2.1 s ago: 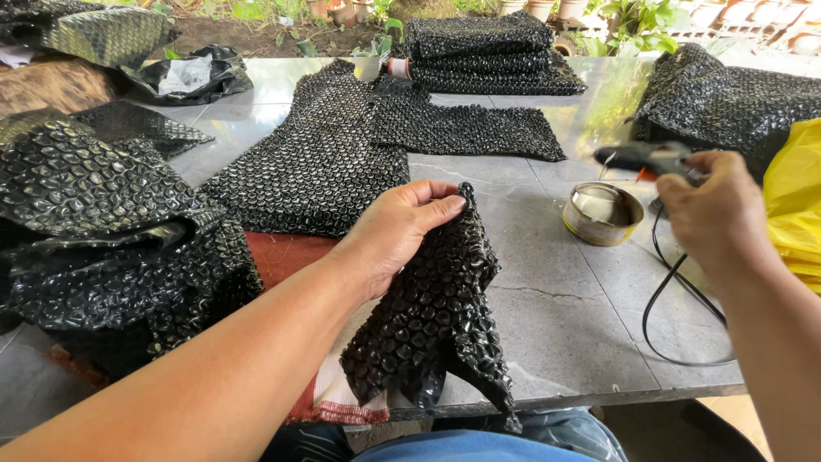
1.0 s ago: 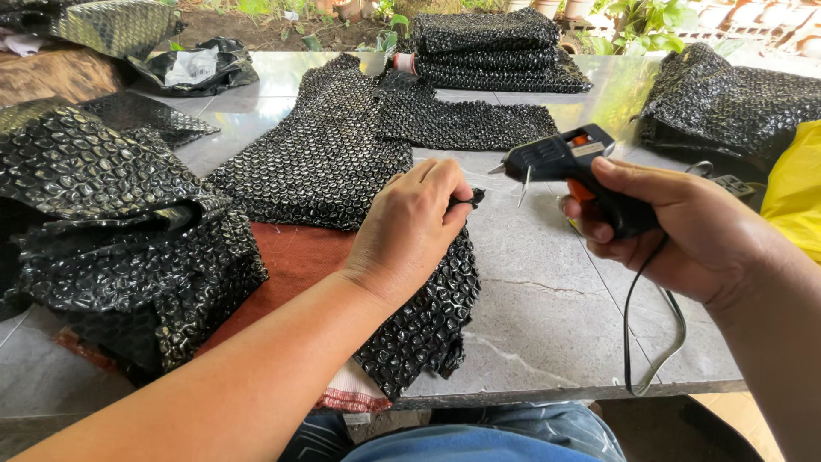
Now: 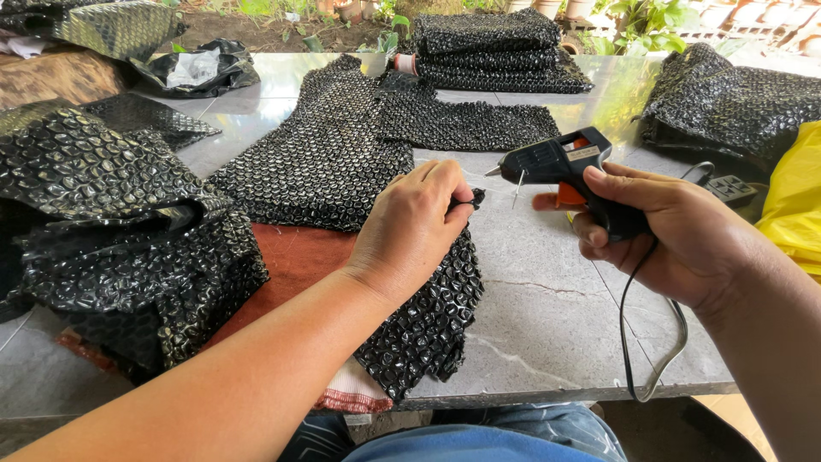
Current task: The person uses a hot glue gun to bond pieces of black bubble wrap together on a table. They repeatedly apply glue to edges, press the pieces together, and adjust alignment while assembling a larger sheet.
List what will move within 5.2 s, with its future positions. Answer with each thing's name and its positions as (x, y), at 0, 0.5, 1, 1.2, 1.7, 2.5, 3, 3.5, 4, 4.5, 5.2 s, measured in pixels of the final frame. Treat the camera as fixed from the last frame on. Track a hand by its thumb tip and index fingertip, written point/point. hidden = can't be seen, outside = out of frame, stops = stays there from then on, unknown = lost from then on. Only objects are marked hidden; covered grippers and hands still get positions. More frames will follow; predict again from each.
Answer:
black hot glue gun with orange trigger: (571, 162) (565, 167) (562, 170) (562, 170) (566, 173) (567, 173) (571, 177) (621, 179) (566, 197) stops
small ragged piece of black bubble wrap: (426, 311) (426, 312) (428, 313) (428, 312) (431, 312) (431, 309) (430, 304) (423, 293) (392, 297) (206, 210) (163, 256)
left hand: (466, 206)/(455, 198) (469, 207)/(456, 199) (466, 205)/(455, 199) (466, 202)/(455, 194) (469, 203)/(456, 193) (471, 206)/(458, 196) (465, 197)/(451, 190) (457, 184)/(438, 180) (424, 188)/(410, 187) (230, 122)/(229, 136) (183, 168)/(173, 172)
right hand: (595, 164)/(567, 175) (588, 179)/(572, 187) (584, 184)/(565, 191) (585, 185)/(567, 190) (587, 185)/(573, 193) (592, 182)/(580, 199) (592, 186)/(572, 193) (633, 176)/(641, 207) (517, 168)/(513, 174) (300, 191)/(300, 221) (302, 239)/(276, 232)

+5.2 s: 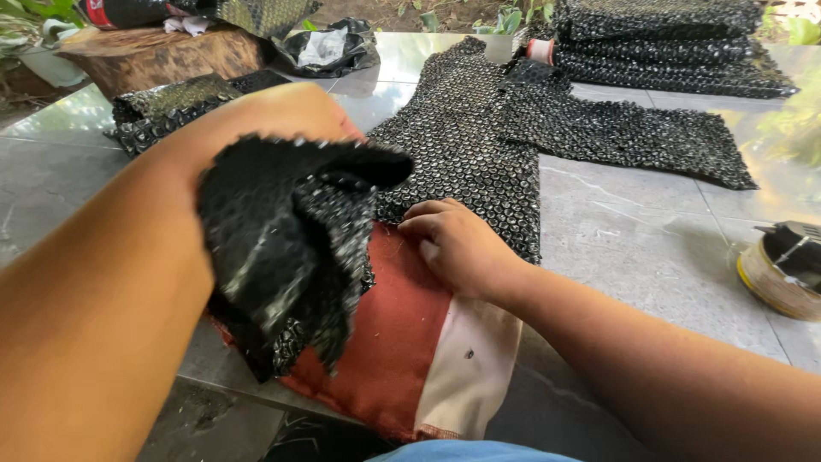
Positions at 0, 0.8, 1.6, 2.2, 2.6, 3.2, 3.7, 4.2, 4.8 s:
small ragged piece of black bubble wrap: (295, 237) (349, 273) (361, 269) (359, 272) (359, 274) (345, 269) (341, 269) stops
left hand: (323, 155)/(313, 157) (361, 197)/(348, 187) (364, 199)/(356, 185) (357, 195)/(349, 175) (357, 195)/(347, 175) (357, 195)/(353, 198) (356, 216)/(357, 213) stops
right hand: (425, 242)/(399, 230) (427, 206)/(384, 192) (420, 221)/(369, 197) (414, 219)/(367, 200) (413, 231)/(366, 209) (396, 228)/(371, 219) (413, 190)/(383, 169) (440, 158)/(446, 173) (435, 168)/(431, 176)

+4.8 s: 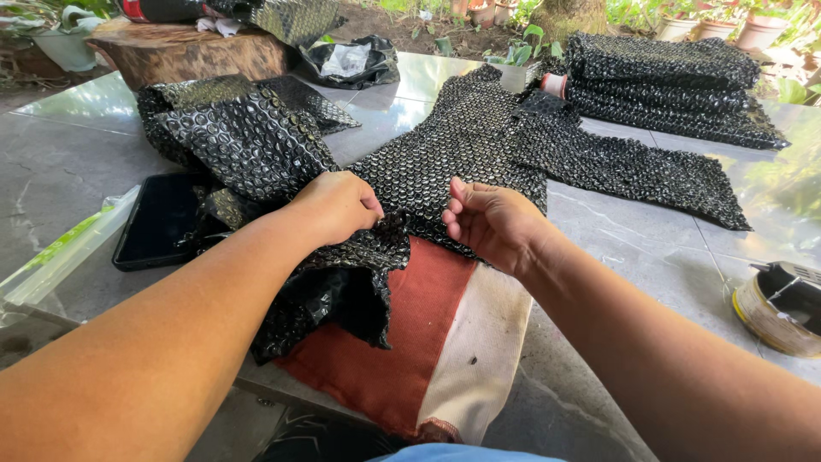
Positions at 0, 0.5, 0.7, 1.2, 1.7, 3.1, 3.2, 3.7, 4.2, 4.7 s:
small ragged piece of black bubble wrap: (351, 267) (350, 267) (349, 267) (350, 268) (350, 268) (369, 269) stops
left hand: (372, 223)/(375, 217) (372, 222)/(374, 217) (372, 222)/(374, 216) (374, 221)/(374, 215) (375, 222)/(375, 216) (375, 219)/(377, 214) (375, 219)/(379, 213) (376, 218)/(379, 213) (379, 221)/(368, 196) (375, 221)/(361, 191)
right hand: (457, 181)/(453, 189) (454, 180)/(456, 201) (453, 179)/(455, 207) (440, 187)/(445, 202) (462, 178)/(453, 205) (423, 201)/(397, 164) (427, 198)/(401, 157) (420, 208)/(386, 178) (429, 225)/(386, 192) (425, 220)/(376, 181)

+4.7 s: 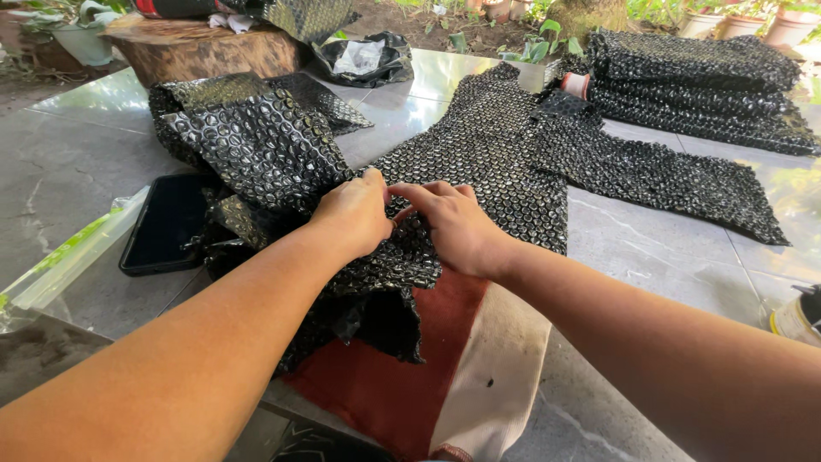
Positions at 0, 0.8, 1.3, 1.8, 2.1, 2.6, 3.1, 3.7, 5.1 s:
right hand: (440, 229)/(390, 187) (433, 213)/(396, 209) (436, 222)/(401, 219) (446, 167)/(453, 178) (468, 159)/(474, 196) (466, 194)/(471, 198) (505, 177)/(499, 217) (467, 193)/(464, 219) (433, 222)/(399, 179)

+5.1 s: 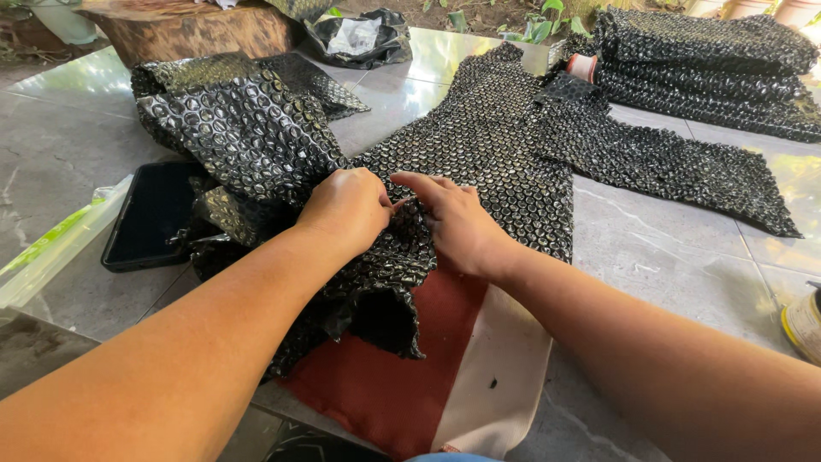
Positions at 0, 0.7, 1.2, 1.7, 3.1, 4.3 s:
small ragged piece of black bubble wrap: (380, 276) (378, 272) (377, 267) (380, 272) (369, 294) (347, 273)
left hand: (389, 212)/(386, 208) (384, 213)/(385, 211) (385, 212)/(385, 211) (387, 214)/(384, 199) (380, 273)/(394, 248) (337, 233)/(368, 236)
right hand: (432, 213)/(395, 168) (441, 198)/(399, 189) (441, 207)/(402, 178) (453, 174)/(459, 171) (458, 223)/(471, 228) (410, 265)/(394, 221)

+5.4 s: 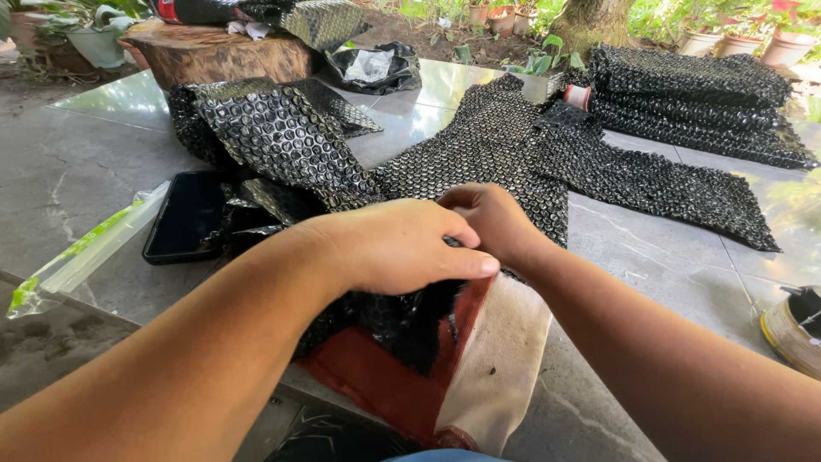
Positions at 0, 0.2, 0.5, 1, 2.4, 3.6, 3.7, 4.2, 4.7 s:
small ragged piece of black bubble wrap: (404, 311) (421, 313) (424, 274) stops
left hand: (483, 271)/(467, 265) (521, 260)/(508, 256) (403, 168)/(399, 167) (426, 177)/(415, 178) (492, 167)/(485, 177) (495, 171)/(484, 174) (495, 172)/(483, 176) (497, 180)/(480, 178) (491, 168)/(466, 169)
right hand: (449, 216)/(439, 215) (469, 202)/(458, 197) (464, 185)/(472, 204) (521, 162)/(483, 201) (595, 159)/(563, 176) (593, 165)/(561, 178) (594, 166)/(560, 178) (594, 166)/(561, 181) (599, 164)/(574, 179)

